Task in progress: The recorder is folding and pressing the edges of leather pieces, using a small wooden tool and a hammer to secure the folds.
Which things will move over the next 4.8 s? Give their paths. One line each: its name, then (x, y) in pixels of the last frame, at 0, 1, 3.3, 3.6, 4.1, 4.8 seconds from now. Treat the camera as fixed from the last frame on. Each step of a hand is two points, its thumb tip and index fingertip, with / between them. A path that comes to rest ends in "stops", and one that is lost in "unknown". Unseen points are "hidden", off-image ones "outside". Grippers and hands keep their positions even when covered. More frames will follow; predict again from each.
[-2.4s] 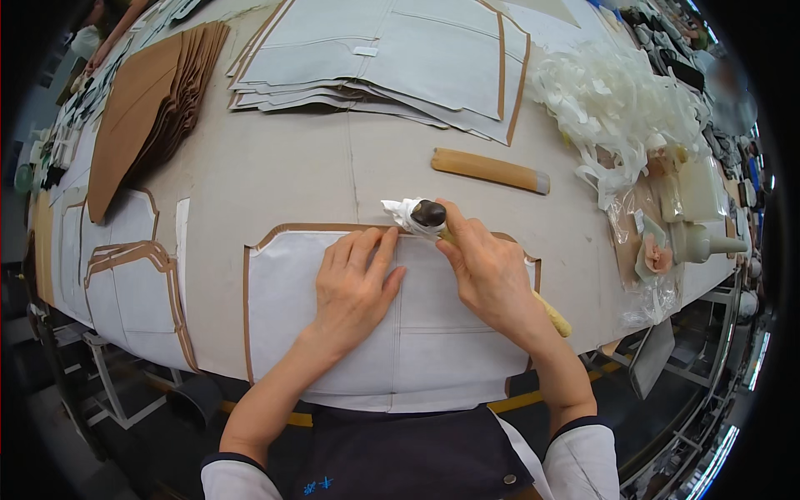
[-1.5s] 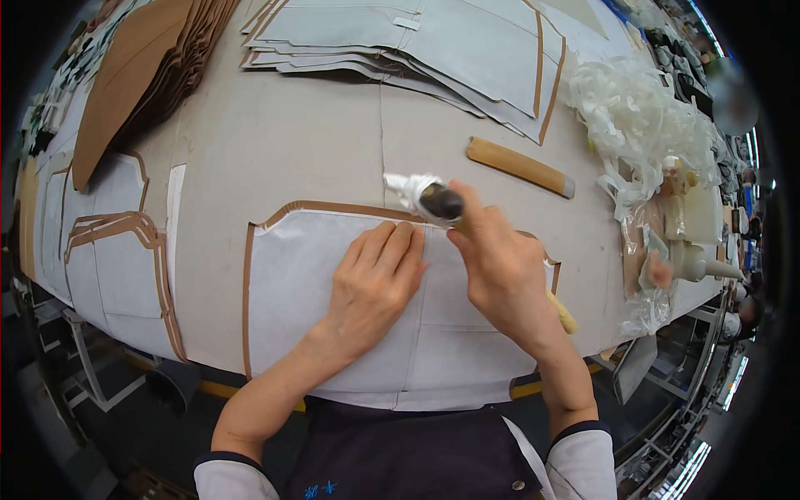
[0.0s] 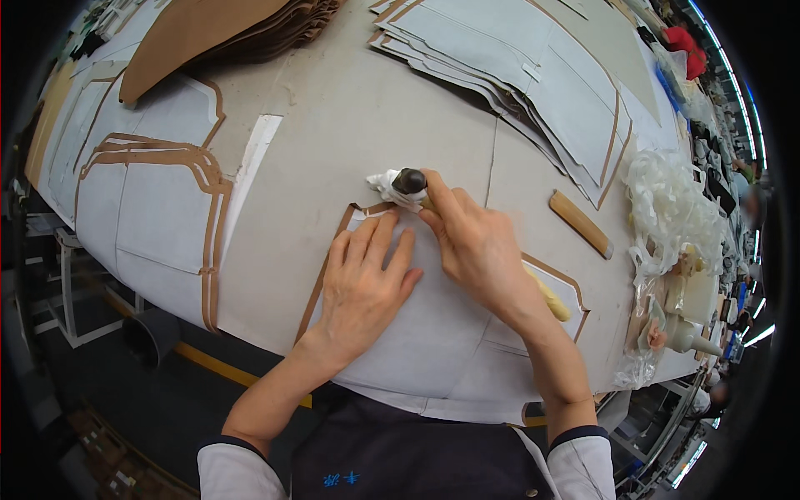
hammer with yellow wrapped handle: (460, 226) (466, 231) hidden hidden hidden (616, 346)
brown leather panel with white lining: (438, 322) (438, 322) outside hidden (221, 10) (221, 3)
left hand: (408, 275)/(407, 235) (401, 280)/(404, 240) (107, 17)/(111, 23) unknown
right hand: (427, 209)/(435, 161) (427, 218)/(437, 170) (592, 53)/(582, 67) unknown

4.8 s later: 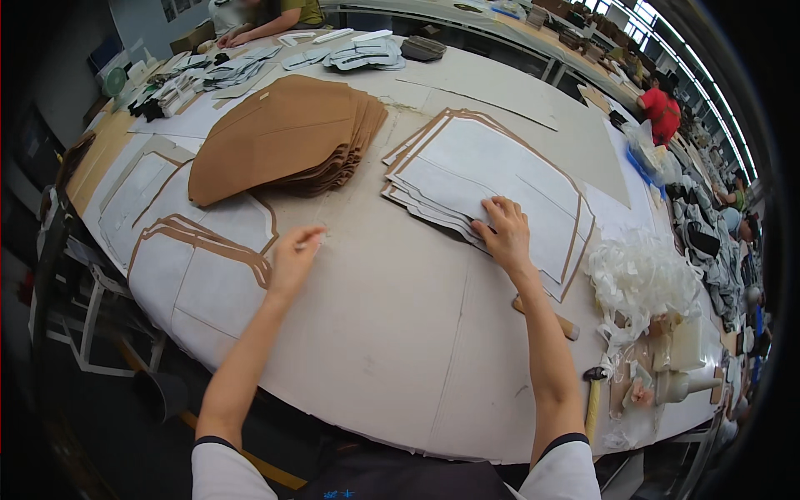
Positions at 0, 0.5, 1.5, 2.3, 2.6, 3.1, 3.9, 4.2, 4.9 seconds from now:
brown leather panel with white lining: (498, 185) (500, 184) (432, 377) (447, 382) (445, 389) (445, 388) (458, 363) (463, 354) (466, 351)
left hand: (310, 237)/(316, 229) (422, 294)/(427, 291) (344, 280)/(352, 274) (357, 288)/(356, 269) (379, 291)/(385, 272) (453, 316)/(456, 311) (434, 323)/(456, 316) stops
right hand: (475, 222)/(484, 203) (479, 205)/(478, 201) (477, 420)/(481, 406) (540, 380)/(543, 374) (548, 363)/(553, 351) (466, 320)/(467, 317) (478, 342)/(473, 325) stops

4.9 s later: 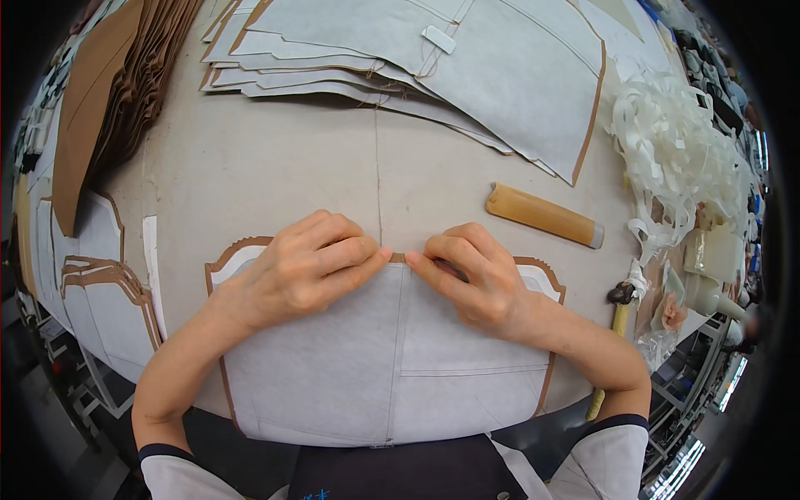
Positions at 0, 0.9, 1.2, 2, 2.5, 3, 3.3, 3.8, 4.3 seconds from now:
brown leather panel with white lining: (394, 347) (393, 346) (393, 347) (393, 347) (395, 355) (395, 359) (396, 361) (421, 367) (425, 367)
left hand: (352, 272)/(386, 251) (354, 275)/(390, 256) (354, 274)/(389, 260) (346, 268)/(396, 253) (348, 275)/(401, 249) (368, 280)/(407, 251) (369, 285)/(403, 249) (505, 276)/(530, 243) (523, 267)/(532, 261)
right hand: (428, 275)/(418, 256) (423, 277)/(413, 257) (433, 285)/(421, 262) (429, 284)/(418, 257) (447, 267)/(426, 249) (457, 270)/(452, 254) (508, 270)/(500, 254) (535, 271)/(535, 255) (539, 288)/(544, 281)

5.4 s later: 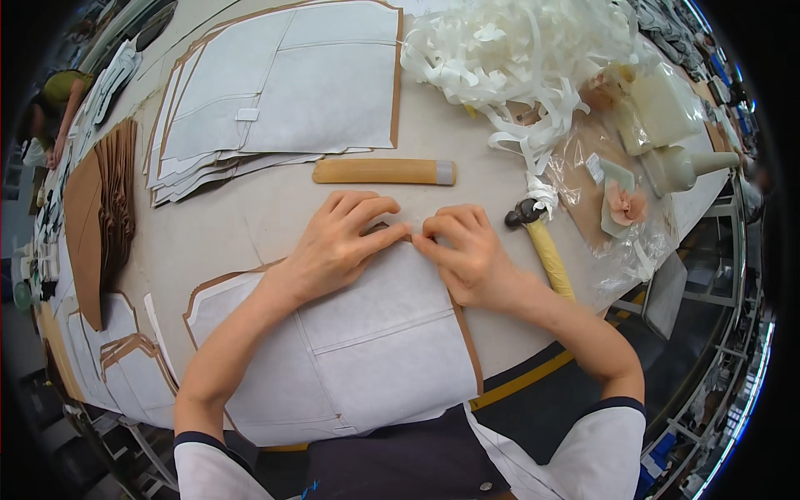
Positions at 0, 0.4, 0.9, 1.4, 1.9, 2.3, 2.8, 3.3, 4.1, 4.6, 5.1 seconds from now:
flat wooden folding tool: (385, 171) (385, 171) (381, 168) (455, 203) (460, 193) (444, 180) (409, 164) (359, 167) (405, 192) stops
brown leather panel with white lining: (328, 340) (324, 342) (321, 346) (321, 346) (321, 346) (321, 346) (321, 346) (321, 346) (321, 346) (298, 355) (293, 362)
left hand: (378, 248)/(405, 237) (380, 264)/(389, 236) (379, 272)/(391, 243) (375, 283)/(389, 244) (382, 299)/(394, 259) (384, 298)/(392, 257) (383, 302)/(392, 259) (382, 300)/(389, 263) (241, 328)/(235, 312) (210, 315)/(190, 283) (219, 333)/(202, 322)
right hand: (433, 259)/(419, 242) (423, 249)/(405, 228) (404, 192)/(399, 171) (447, 220)/(419, 196) (459, 229)/(425, 233) (444, 224)/(414, 228) (417, 221)/(404, 224) (381, 228)/(369, 234) (314, 242)/(304, 223) (216, 293)/(218, 281) (214, 300)/(211, 303)

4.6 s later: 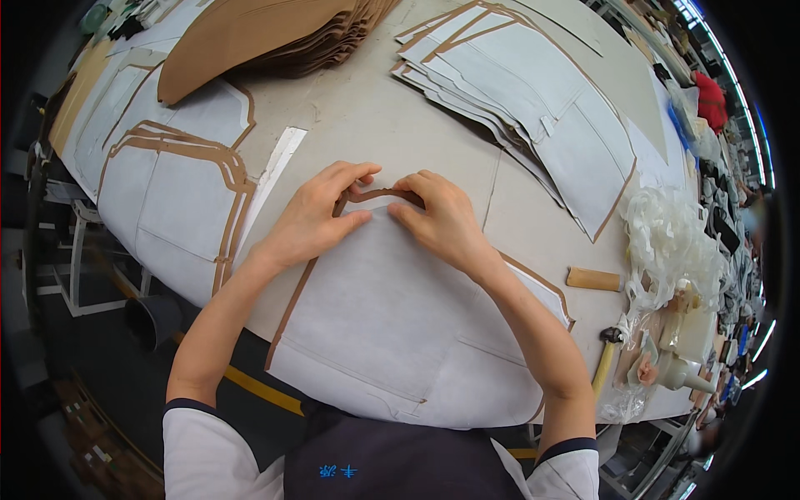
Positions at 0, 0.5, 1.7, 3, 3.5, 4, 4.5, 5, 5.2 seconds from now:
brown leather panel with white lining: (419, 319) (405, 321) (413, 315) (434, 321) (432, 321) (433, 322) (436, 324) stops
left hand: (366, 216)/(377, 172) (347, 237)/(350, 214) (335, 236)/(355, 203) (404, 214)/(422, 196) (398, 207)/(414, 199) (390, 210)/(415, 204) (382, 211)/(412, 206) (382, 219)/(414, 206) (423, 243)/(443, 225)
right hand: (394, 205)/(398, 196) (376, 207)/(365, 205) (392, 211)/(373, 200) (466, 245)/(467, 228) (431, 221)/(426, 213) (430, 239)/(428, 211) (459, 258)/(459, 232) (486, 277)/(485, 247) (484, 270)/(490, 250)

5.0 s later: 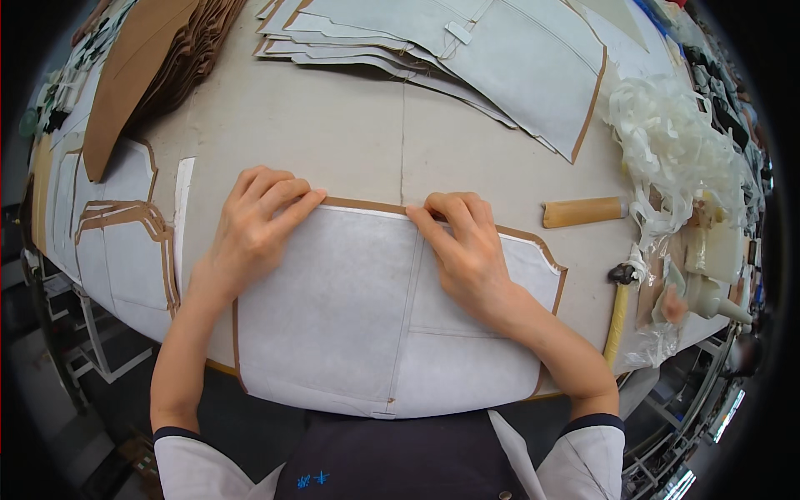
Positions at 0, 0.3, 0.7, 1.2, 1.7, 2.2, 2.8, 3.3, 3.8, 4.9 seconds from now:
flat wooden folding tool: (585, 211) (585, 211) (585, 211) (585, 211) (571, 200) (409, 152) (350, 125) (312, 117) (279, 115) (594, 204)
left hand: (292, 217)/(316, 192) (344, 227)/(355, 201) (341, 229)/(355, 202) (360, 294)/(387, 267) (323, 264)/(325, 231) (344, 259)/(327, 217) (347, 262)/(318, 216) (347, 262)/(310, 217) (343, 264)/(309, 222) (330, 252)/(306, 214)
right hand: (435, 243)/(418, 210) (427, 236)/(422, 214) (419, 230)/(417, 213) (486, 258)/(473, 236) (575, 219)/(576, 183) (417, 194)/(374, 181) (390, 168)/(339, 179) (351, 161)/(319, 177) (329, 163)/(300, 179) (599, 217)/(598, 190)

